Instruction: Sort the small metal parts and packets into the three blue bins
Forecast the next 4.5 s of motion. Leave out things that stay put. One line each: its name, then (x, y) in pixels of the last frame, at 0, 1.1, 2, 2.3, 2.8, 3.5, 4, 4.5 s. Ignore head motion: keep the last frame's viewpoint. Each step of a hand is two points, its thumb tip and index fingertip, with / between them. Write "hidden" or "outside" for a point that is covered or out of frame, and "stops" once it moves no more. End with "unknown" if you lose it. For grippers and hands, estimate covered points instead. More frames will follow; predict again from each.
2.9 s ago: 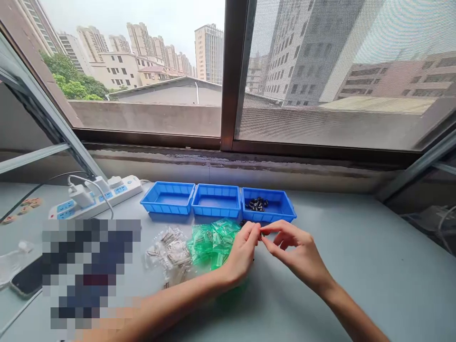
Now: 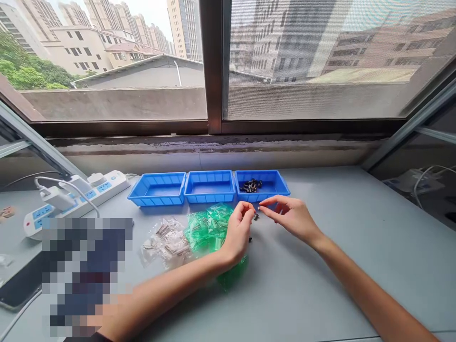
small black metal part: (259, 208) (256, 211) (255, 209) (255, 209) (267, 195) (267, 188) hidden hidden
small black metal part: (250, 239) (250, 239) (250, 239) (250, 239) (250, 239) (250, 239) (250, 239) (255, 215)
left hand: (253, 210)/(252, 216) (253, 207)/(255, 219) (259, 207)/(252, 216) (255, 206)/(253, 217) (247, 207)/(250, 212) (247, 207)/(251, 212) (244, 207)/(245, 211) (250, 209)/(249, 214)
right hand: (260, 207)/(259, 209) (258, 212)/(256, 209) (257, 214)/(253, 213) (257, 212)/(252, 212) (267, 194)/(264, 198) (269, 194)/(266, 192) (248, 239)/(246, 237) (255, 218)/(252, 214)

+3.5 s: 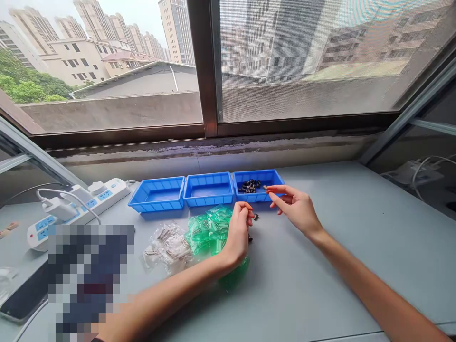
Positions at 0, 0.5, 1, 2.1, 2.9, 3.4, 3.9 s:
small black metal part: (250, 239) (250, 239) (254, 216) (255, 210) (253, 213) (252, 210) (264, 196)
left hand: (247, 208)/(250, 213) (243, 209)/(244, 213) (249, 210)/(248, 215) (255, 208)/(254, 218) (254, 204)/(250, 217) (250, 205)/(249, 222) (245, 208)/(253, 221)
right hand: (267, 194)/(265, 192) (249, 240)/(247, 238) (255, 218)/(252, 215) (255, 215)/(254, 211) (254, 214)/(252, 215) (253, 211)/(247, 212) (263, 197)/(262, 197)

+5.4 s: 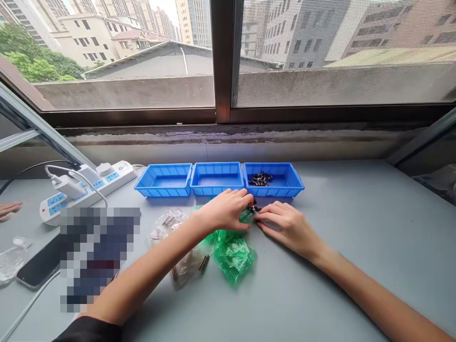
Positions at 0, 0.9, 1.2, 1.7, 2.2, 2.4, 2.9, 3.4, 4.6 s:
small black metal part: hidden (261, 210) (267, 202) (264, 206) (265, 205) (266, 204) (268, 199) hidden hidden
left hand: (247, 226)/(249, 210) (257, 217)/(253, 212) (268, 207)/(265, 209) (264, 206)/(264, 207) (266, 211)/(267, 211) (265, 208)/(265, 209) (260, 205)/(261, 202) stops
right hand: (259, 220)/(254, 221) (266, 215)/(257, 210) (269, 204)/(267, 198) (262, 211)/(260, 200) (266, 217)/(259, 203) (265, 212)/(260, 202) (267, 201)/(262, 199) (278, 191)/(275, 180) (264, 211)/(258, 209)

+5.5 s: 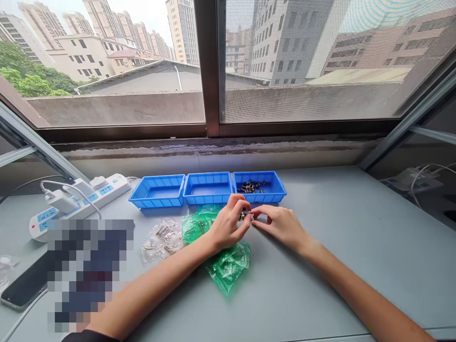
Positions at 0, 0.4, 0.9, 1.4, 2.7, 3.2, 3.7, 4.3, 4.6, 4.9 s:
small black metal part: hidden hidden hidden hidden hidden (249, 219) (252, 213) (253, 209) (250, 209) (249, 210)
right hand: (254, 219)/(248, 217) (256, 214)/(251, 210) (252, 209)/(251, 205) (249, 214)/(250, 208) (262, 197)/(261, 188) (251, 222)/(244, 222) (253, 215)/(251, 213) (253, 210)/(253, 209) (249, 211)/(248, 209) (248, 213)/(244, 214)

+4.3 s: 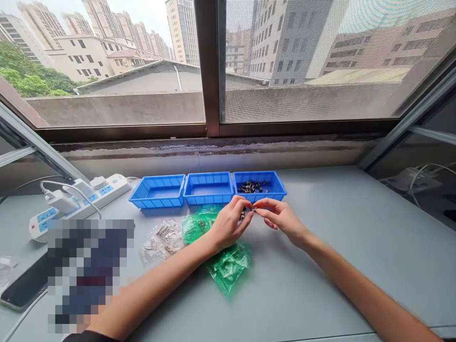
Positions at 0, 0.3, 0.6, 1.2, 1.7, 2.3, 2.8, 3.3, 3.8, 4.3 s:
small black metal part: hidden hidden hidden hidden hidden (244, 219) (248, 221) (250, 224) (255, 224) (255, 221)
left hand: (252, 212)/(253, 211) (250, 210)/(252, 210) (250, 211)/(252, 211) (252, 211)/(250, 209) (238, 206)/(242, 203) (238, 206)/(243, 203) (243, 210)/(247, 209) (247, 214)/(250, 215) (253, 221)/(255, 218) (254, 220)/(255, 220)
right hand: (254, 210)/(254, 208) (250, 211)/(249, 208) (249, 213)/(245, 214) (252, 207)/(251, 208) (262, 199)/(259, 193) (246, 222)/(239, 223) (247, 223)/(247, 224) (246, 223)/(250, 228) (245, 226)/(252, 230) (244, 220)/(250, 225)

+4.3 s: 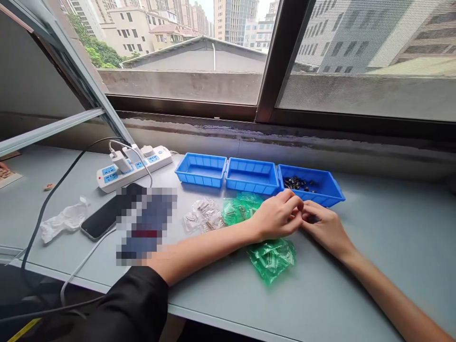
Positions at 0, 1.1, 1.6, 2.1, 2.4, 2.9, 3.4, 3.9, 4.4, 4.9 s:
small black metal part: (302, 215) (300, 211) (301, 203) (303, 208) (301, 209) (299, 207) hidden hidden hidden hidden
left hand: (300, 214)/(301, 214) (299, 211)/(296, 213) (298, 206)/(297, 210) (303, 204)/(298, 205) (302, 204)/(298, 204) (297, 200)/(296, 204) (295, 199)/(294, 194) (294, 202)/(295, 200) stops
right hand: (291, 211)/(292, 218) (296, 210)/(294, 212) (302, 206)/(301, 205) (298, 207)/(299, 209) (296, 210)/(299, 212) (300, 208)/(298, 208) (316, 193)/(310, 185) (296, 210)/(292, 210) (294, 210)/(292, 211) (293, 209)/(289, 206)

